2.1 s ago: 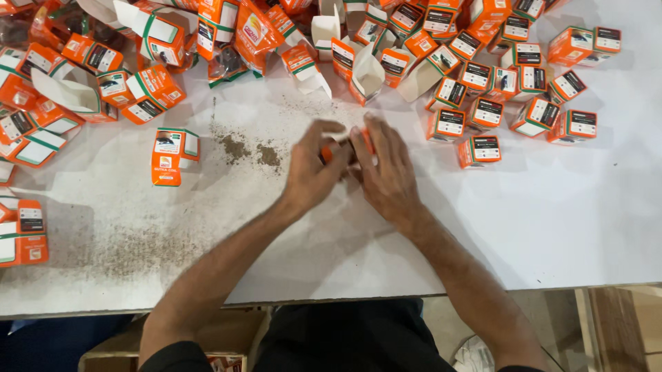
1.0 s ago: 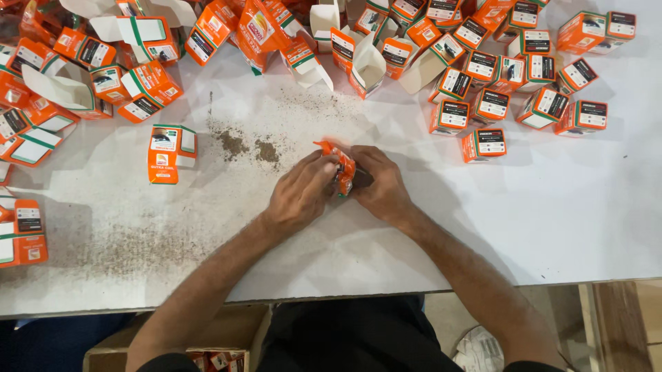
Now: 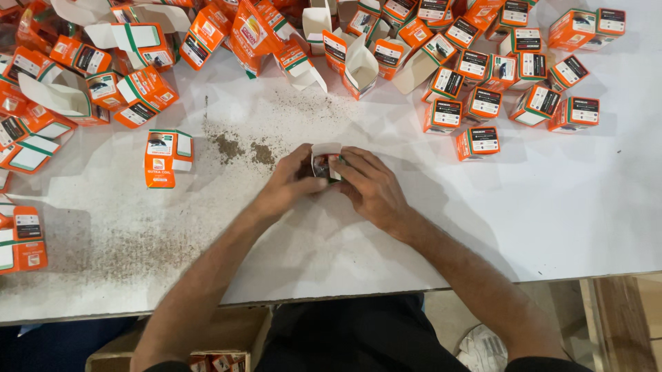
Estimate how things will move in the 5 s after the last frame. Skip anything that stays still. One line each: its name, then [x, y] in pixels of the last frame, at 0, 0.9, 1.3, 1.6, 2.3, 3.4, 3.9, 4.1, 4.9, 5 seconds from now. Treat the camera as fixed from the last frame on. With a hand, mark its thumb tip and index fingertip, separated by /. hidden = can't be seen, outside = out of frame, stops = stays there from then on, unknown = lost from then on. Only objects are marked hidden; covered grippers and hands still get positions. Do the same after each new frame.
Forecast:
small orange carton: [328, 165] [335, 172] [413, 118] [425, 106] stops
small orange carton: [167, 158] [167, 158] [167, 158] [308, 177] [334, 167] [325, 167] [326, 168] [328, 173] [394, 126] [373, 120]
orange plastic packet: [251, 35] [251, 35] [251, 35] [251, 35] [273, 153] [323, 169] hidden hidden hidden hidden
left hand: [319, 177]/[321, 161] [328, 187]/[329, 178] [244, 158]/[211, 137] [302, 165]/[298, 157] [284, 158]/[264, 153] [324, 160]/[323, 155] [323, 168]/[325, 158] [326, 188]/[331, 166] [307, 140]/[302, 110] [292, 109]/[284, 73]
right hand: [337, 187]/[333, 160] [337, 188]/[350, 153] [378, 156]/[397, 116] [332, 186]/[324, 150] [331, 192]/[335, 157] [333, 190]/[337, 154] [335, 187]/[335, 170] [339, 188]/[345, 166] [373, 152]/[396, 112] [365, 156]/[393, 113]

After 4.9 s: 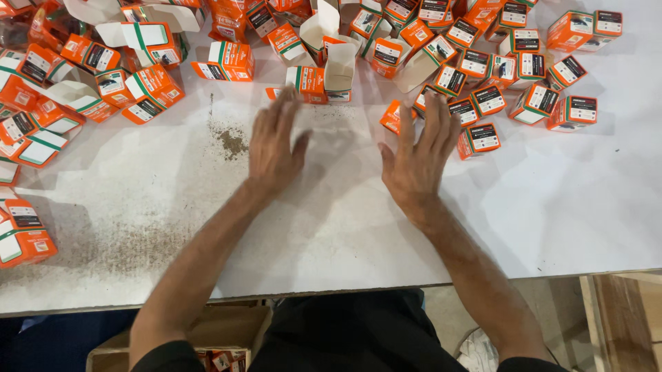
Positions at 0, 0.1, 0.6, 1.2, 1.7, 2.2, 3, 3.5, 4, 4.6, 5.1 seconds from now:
small orange carton: [396, 118] [376, 112] [376, 112] [376, 112] [376, 112] [376, 112] [376, 112] [376, 112] [420, 94] [468, 104] [468, 104]
small orange carton: [305, 85] [305, 85] [331, 159] [335, 162] [335, 162] [332, 156] [336, 170] [339, 170] [402, 120] [436, 115] [436, 115]
small orange carton: hidden hidden hidden hidden hidden [306, 81] [306, 81] [306, 81] [306, 85] [345, 131] [349, 129]
orange plastic packet: hidden hidden hidden [294, 161] [333, 157] hidden hidden hidden hidden hidden hidden
left hand: [311, 137]/[305, 107] [296, 106]/[288, 71] [248, 22]/outside [299, 159]/[278, 134] [339, 167]/[335, 156] [333, 147]/[326, 142] [337, 189]/[338, 167] [325, 182]/[326, 177] [319, 114]/[292, 73] [301, 13]/[309, 9] unknown
right hand: [375, 149]/[398, 109] [367, 152]/[394, 109] [329, 183]/[338, 137] [334, 183]/[341, 149] [339, 179]/[346, 148] [336, 180]/[347, 146] [346, 183]/[353, 155] [335, 183]/[346, 145] [384, 135]/[402, 100] [348, 155]/[360, 120] [346, 159]/[356, 121]

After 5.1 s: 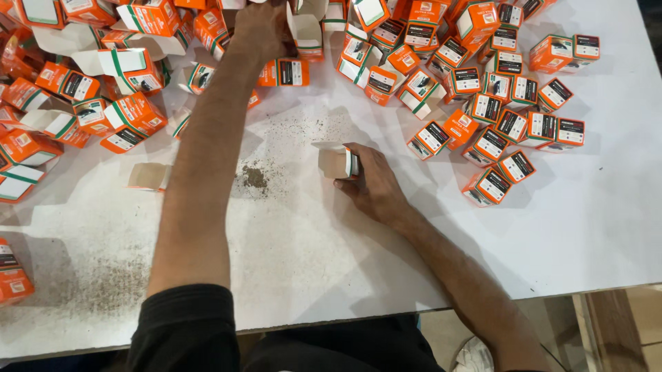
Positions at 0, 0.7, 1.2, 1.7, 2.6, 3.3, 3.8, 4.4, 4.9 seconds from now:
small orange carton: [339, 162] [340, 183] [336, 193] [327, 187] [330, 194] [334, 196] [400, 127] stops
small orange carton: hidden [297, 135] [297, 135] [297, 135] [297, 135] [297, 135] [298, 135] [324, 173] [318, 182]
orange plastic packet: hidden [309, 174] [329, 191] [324, 184] hidden hidden hidden hidden hidden
right hand: [337, 184]/[346, 147] [331, 205]/[341, 176] [337, 212]/[340, 179] [335, 213]/[341, 171] [338, 204]/[336, 188] [335, 206]/[343, 181] [344, 181]/[377, 134] [329, 191]/[341, 155] [324, 200]/[332, 167]

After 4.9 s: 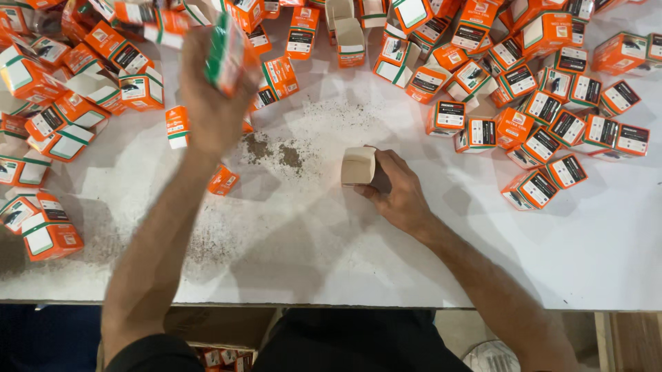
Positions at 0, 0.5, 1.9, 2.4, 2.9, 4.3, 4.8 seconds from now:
small orange carton: [359, 167] [370, 175] [360, 173] [355, 171] [391, 149] [445, 146] [445, 146]
small orange carton: [220, 180] [220, 180] [220, 180] [220, 180] [220, 180] [336, 172] [345, 184]
orange plastic packet: [228, 54] [359, 179] hidden hidden hidden hidden hidden
orange plastic packet: hidden hidden hidden hidden hidden [126, 11] [344, 187]
left hand: [248, 71]/[219, 34] [363, 194]/[361, 166] [355, 171]/[360, 155] [358, 185]/[351, 177] [319, 184]/[317, 167] [152, 14]/outside [332, 196]/[343, 182]
right hand: [356, 188]/[368, 154] [362, 193]/[366, 153] [365, 190]/[368, 170] [359, 190]/[378, 164] [386, 172]/[401, 136] [339, 190]/[347, 156] [343, 205]/[348, 172]

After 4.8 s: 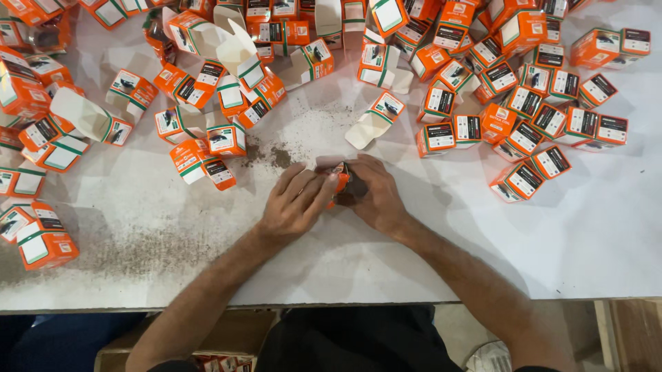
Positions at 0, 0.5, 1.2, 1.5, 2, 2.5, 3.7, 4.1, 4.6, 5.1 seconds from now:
small orange carton: [378, 117] [378, 117] [378, 117] [378, 117] [378, 117] [378, 117] [391, 114] [365, 156] [355, 162] [351, 174]
orange plastic packet: [337, 182] [339, 176] [327, 170] hidden hidden hidden hidden hidden hidden hidden
orange plastic packet: hidden hidden hidden hidden hidden hidden hidden hidden [126, 17] [343, 171]
left hand: [326, 193]/[335, 176] [327, 174]/[321, 159] [324, 177]/[330, 171] [330, 168]/[329, 172] [330, 176]/[343, 158] [336, 194]/[340, 181] [385, 133]/[390, 101] [196, 63]/[186, 36] [149, 16]/outside [334, 180]/[338, 165]
right hand: [337, 202]/[341, 168] [343, 200]/[350, 161] [346, 193]/[337, 161] [342, 193]/[341, 164] [344, 195]/[341, 166] [345, 196]/[365, 171] [404, 144]/[445, 97] [359, 175]/[375, 140] [351, 181]/[357, 148] [350, 190]/[355, 157]

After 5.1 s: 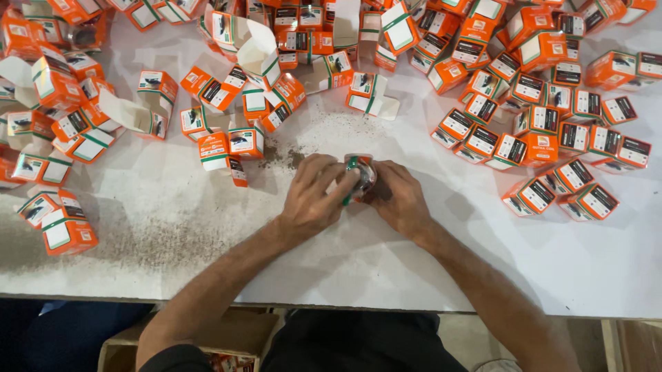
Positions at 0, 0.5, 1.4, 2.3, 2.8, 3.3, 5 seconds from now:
left hand: [348, 185]/[353, 170] [345, 193]/[358, 177] [351, 168]/[351, 167] [355, 207]/[358, 202] [361, 190]/[362, 179] [354, 180]/[351, 170] outside
right hand: [361, 196]/[368, 164] [361, 203]/[370, 165] [361, 198]/[362, 173] [365, 199]/[372, 157] [364, 199]/[372, 147] [361, 208]/[363, 152] [368, 175]/[389, 131]

